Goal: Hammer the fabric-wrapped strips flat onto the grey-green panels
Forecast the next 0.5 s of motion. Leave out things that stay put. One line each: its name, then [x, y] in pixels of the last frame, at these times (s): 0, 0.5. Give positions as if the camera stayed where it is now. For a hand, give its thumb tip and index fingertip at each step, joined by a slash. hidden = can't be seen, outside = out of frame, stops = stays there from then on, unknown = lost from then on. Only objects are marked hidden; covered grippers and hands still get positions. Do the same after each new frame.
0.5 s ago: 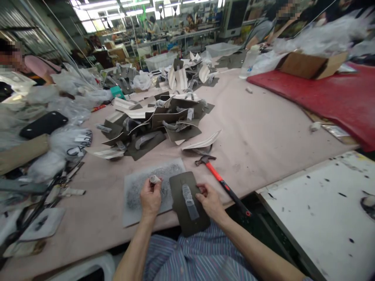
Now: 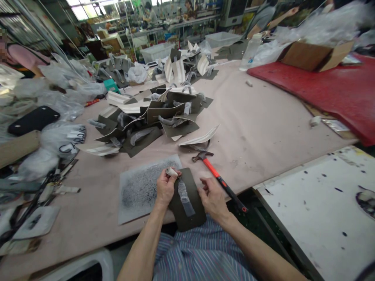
right hand: [202, 188]/[201, 180] [220, 183]/[221, 179]

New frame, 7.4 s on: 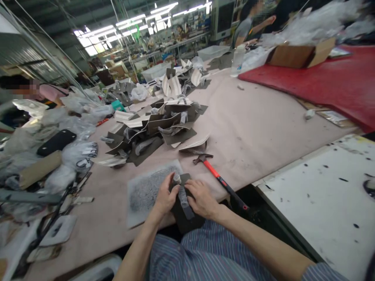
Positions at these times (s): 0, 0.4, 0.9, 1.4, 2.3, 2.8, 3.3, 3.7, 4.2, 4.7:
claw hammer with red and black handle: [221, 180] [221, 180] [221, 180] [221, 180] [221, 180] [221, 180] [218, 178] [218, 183] [206, 184] [209, 192]
small metal cylindrical punch: [176, 179] [168, 173] [157, 183] [150, 186] [164, 173] [172, 179] [174, 180] [180, 185] [180, 185] [179, 188]
grey-green panel with wrapped strip: [186, 205] [185, 203] [184, 203] [189, 201] [185, 201] [189, 207] [189, 207] [190, 208] [189, 210] [190, 215]
left hand: [180, 186]/[177, 174] [174, 174]/[171, 172] [160, 182]/[158, 180] [152, 183]/[150, 183] [169, 174]/[167, 171] [175, 178]/[173, 174] [177, 180]/[176, 177] [181, 187]/[182, 183] stops
right hand: [189, 197]/[184, 189] [189, 199]/[183, 190] [186, 193]/[183, 192] [200, 190]/[202, 189] [180, 193]/[182, 184] [181, 205]/[184, 194] [215, 183]/[218, 177] [210, 180]/[210, 180] [202, 184]/[209, 188] [202, 192]/[209, 196]

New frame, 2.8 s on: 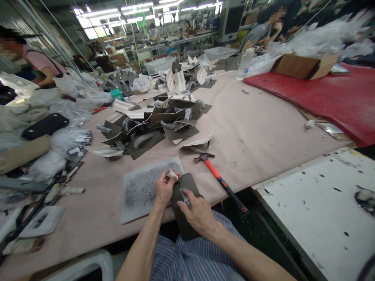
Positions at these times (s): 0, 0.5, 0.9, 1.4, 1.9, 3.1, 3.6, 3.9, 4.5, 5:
claw hammer with red and black handle: [221, 180] [219, 177] [219, 182] [211, 182] [213, 191] hidden [218, 189] stops
small metal cylindrical punch: [172, 175] [174, 176] [180, 182] [180, 182] [179, 185] [156, 179] stops
grey-green panel with wrapped strip: [189, 205] [189, 205] [190, 206] [189, 208] [190, 213] [186, 173] [123, 198] [71, 218] hidden hidden
grey-green panel with wrapped strip: [197, 141] [197, 141] [197, 141] [197, 141] [197, 141] [197, 141] [197, 141] [197, 141] [195, 142] [180, 157]
left hand: [176, 174]/[173, 170] [178, 177]/[176, 173] [181, 184]/[183, 180] [181, 185]/[183, 180] [181, 185]/[184, 179] [159, 178]/[158, 177] [159, 179]/[159, 176] unknown
right hand: [180, 202]/[183, 191] [216, 182]/[219, 177] [211, 179]/[211, 178] [207, 182]/[212, 187] [206, 190]/[212, 195] [201, 172]/[196, 172] unknown

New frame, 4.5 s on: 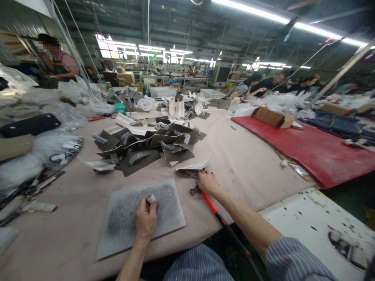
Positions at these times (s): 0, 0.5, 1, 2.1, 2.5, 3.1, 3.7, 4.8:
claw hammer with red and black handle: [219, 217] [219, 217] [219, 217] [213, 208] [209, 189] [213, 206] [219, 214] [216, 212]
small metal cylindrical punch: [151, 200] [149, 200] [161, 189] [171, 196] [172, 197] [171, 196] [160, 188] [167, 193]
grey-green panel with wrapped strip: [194, 166] [183, 181] [176, 226] [182, 226] [182, 227] [180, 228] [182, 234] [182, 226]
left hand: [157, 200]/[153, 198] [155, 200]/[153, 199] [166, 192]/[164, 189] [174, 198]/[174, 195] [174, 200]/[176, 196] [174, 200]/[175, 197] [167, 188]/[162, 186] [172, 193]/[169, 191]
right hand: [199, 180]/[199, 177] [188, 175]/[190, 176] [175, 220]/[174, 214] [206, 198]/[206, 207] [200, 191]/[204, 196] [205, 201]/[207, 206] [176, 230]/[173, 228] [212, 209]/[215, 209]

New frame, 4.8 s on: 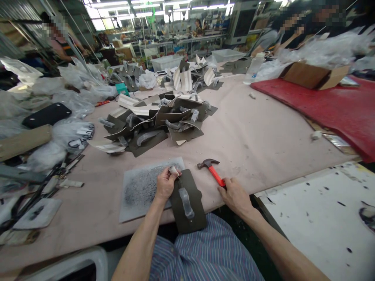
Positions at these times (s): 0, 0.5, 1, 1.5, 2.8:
claw hammer with red and black handle: [224, 187] [224, 190] [212, 176] [215, 165] [212, 173]
left hand: [178, 172]/[176, 170] [180, 174]/[178, 171] [181, 178]/[183, 175] [178, 174]/[179, 173] [180, 179]/[182, 177]
right hand: [220, 185]/[224, 184] [219, 187]/[220, 185] [206, 175]/[209, 180] [209, 159]/[213, 171] [204, 172]/[206, 176]

